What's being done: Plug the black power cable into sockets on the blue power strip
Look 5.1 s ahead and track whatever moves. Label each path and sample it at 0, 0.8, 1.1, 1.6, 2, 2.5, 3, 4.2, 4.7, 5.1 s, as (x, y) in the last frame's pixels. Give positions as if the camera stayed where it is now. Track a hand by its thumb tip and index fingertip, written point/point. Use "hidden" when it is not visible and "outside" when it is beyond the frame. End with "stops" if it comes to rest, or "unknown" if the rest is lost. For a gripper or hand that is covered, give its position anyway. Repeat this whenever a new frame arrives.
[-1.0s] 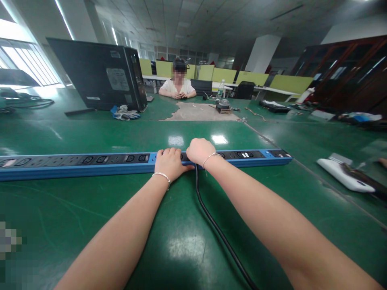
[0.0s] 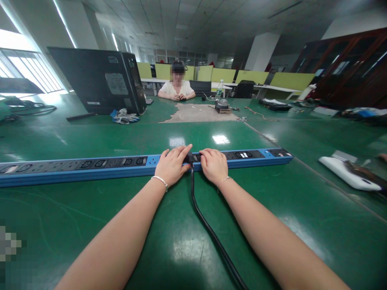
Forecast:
black power cable with plug: (198, 212) (195, 208) (196, 208) (144, 212) (145, 213) (145, 217) (148, 218) (148, 209) (98, 224) (102, 228)
left hand: (190, 165)/(191, 146) (189, 159)/(193, 154) (190, 154)/(194, 149) (147, 152)/(146, 145) (149, 158)/(150, 150) (150, 160)/(150, 153) (157, 161)/(158, 156) (144, 151)/(143, 142) (109, 158)/(110, 150) (116, 161)/(118, 153)

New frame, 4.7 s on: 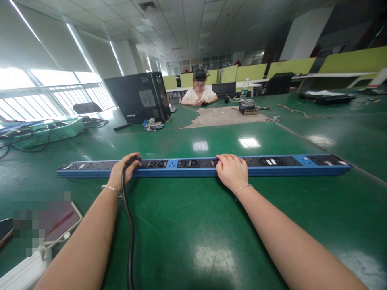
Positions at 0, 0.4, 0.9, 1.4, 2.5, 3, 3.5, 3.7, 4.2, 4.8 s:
black power cable with plug: (129, 214) (131, 218) (135, 219) (133, 214) (158, 217) (159, 214) (155, 211) (169, 213) (188, 218) (189, 219)
left hand: (138, 160)/(139, 154) (143, 163)/(145, 157) (143, 165)/(146, 159) (141, 164)/(142, 158) (175, 165)/(178, 159) (173, 165)/(177, 160) (173, 158)/(175, 150) (194, 160)/(196, 152) (205, 160)/(206, 154) (208, 165)/(210, 158)

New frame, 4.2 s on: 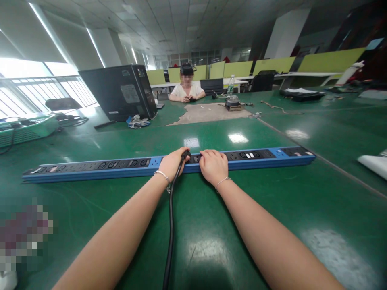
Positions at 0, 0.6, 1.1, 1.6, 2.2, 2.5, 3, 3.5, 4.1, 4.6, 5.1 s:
black power cable with plug: (171, 214) (171, 216) (172, 212) (174, 212) (175, 213) (196, 198) (258, 211) (257, 213) (248, 214) (249, 211) (247, 209)
left hand: (188, 157)/(190, 150) (191, 161)/(193, 154) (185, 166)/(182, 155) (186, 166)/(182, 155) (187, 166)/(182, 155) (191, 168)/(182, 155) stops
right hand: (202, 157)/(200, 153) (202, 158)/(199, 153) (188, 163)/(184, 153) (188, 161)/(185, 153) (187, 161)/(183, 155) (202, 137)/(200, 127) (239, 151)/(238, 144) (237, 152)/(235, 146) (234, 158)/(231, 150) (233, 155)/(234, 149) (232, 155)/(233, 150)

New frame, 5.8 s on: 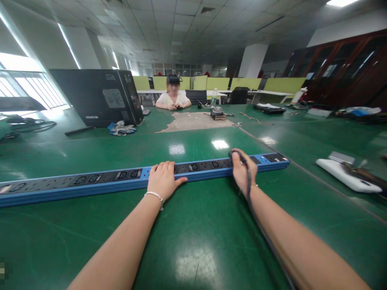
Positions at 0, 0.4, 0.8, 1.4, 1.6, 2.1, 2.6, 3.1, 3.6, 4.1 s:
black power cable with plug: (254, 213) (269, 216) (280, 218) (300, 213) (295, 214) (297, 217) (293, 218) (292, 221) (291, 219) (289, 217)

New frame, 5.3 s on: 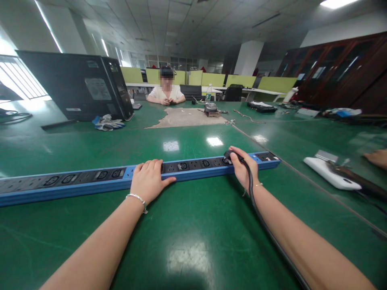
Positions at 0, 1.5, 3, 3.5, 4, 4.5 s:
black power cable with plug: (259, 214) (231, 213) (235, 210) (231, 212) (192, 216) (174, 219)
left hand: (174, 177)/(163, 162) (174, 177)/(163, 162) (174, 177)/(163, 162) (174, 177)/(164, 162) (173, 177)/(164, 162) (165, 171)/(164, 163)
right hand: (234, 154)/(231, 148) (217, 162)/(214, 154) (222, 158)/(220, 153) (214, 158)/(213, 153) (176, 159)/(173, 155) (167, 158)/(167, 155)

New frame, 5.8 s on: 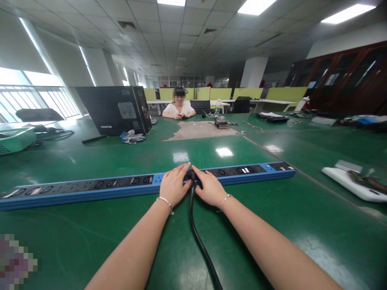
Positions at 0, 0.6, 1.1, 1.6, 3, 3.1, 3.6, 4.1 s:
black power cable with plug: (192, 224) (190, 221) (187, 213) (143, 228) (152, 230) (149, 226) (107, 237) (105, 243)
left hand: (189, 181)/(190, 166) (191, 176)/(192, 171) (189, 166)/(185, 161) (153, 176)/(152, 171) (158, 175)/(156, 168) (149, 170)/(146, 164) (121, 177)/(120, 172) (123, 179)/(122, 173)

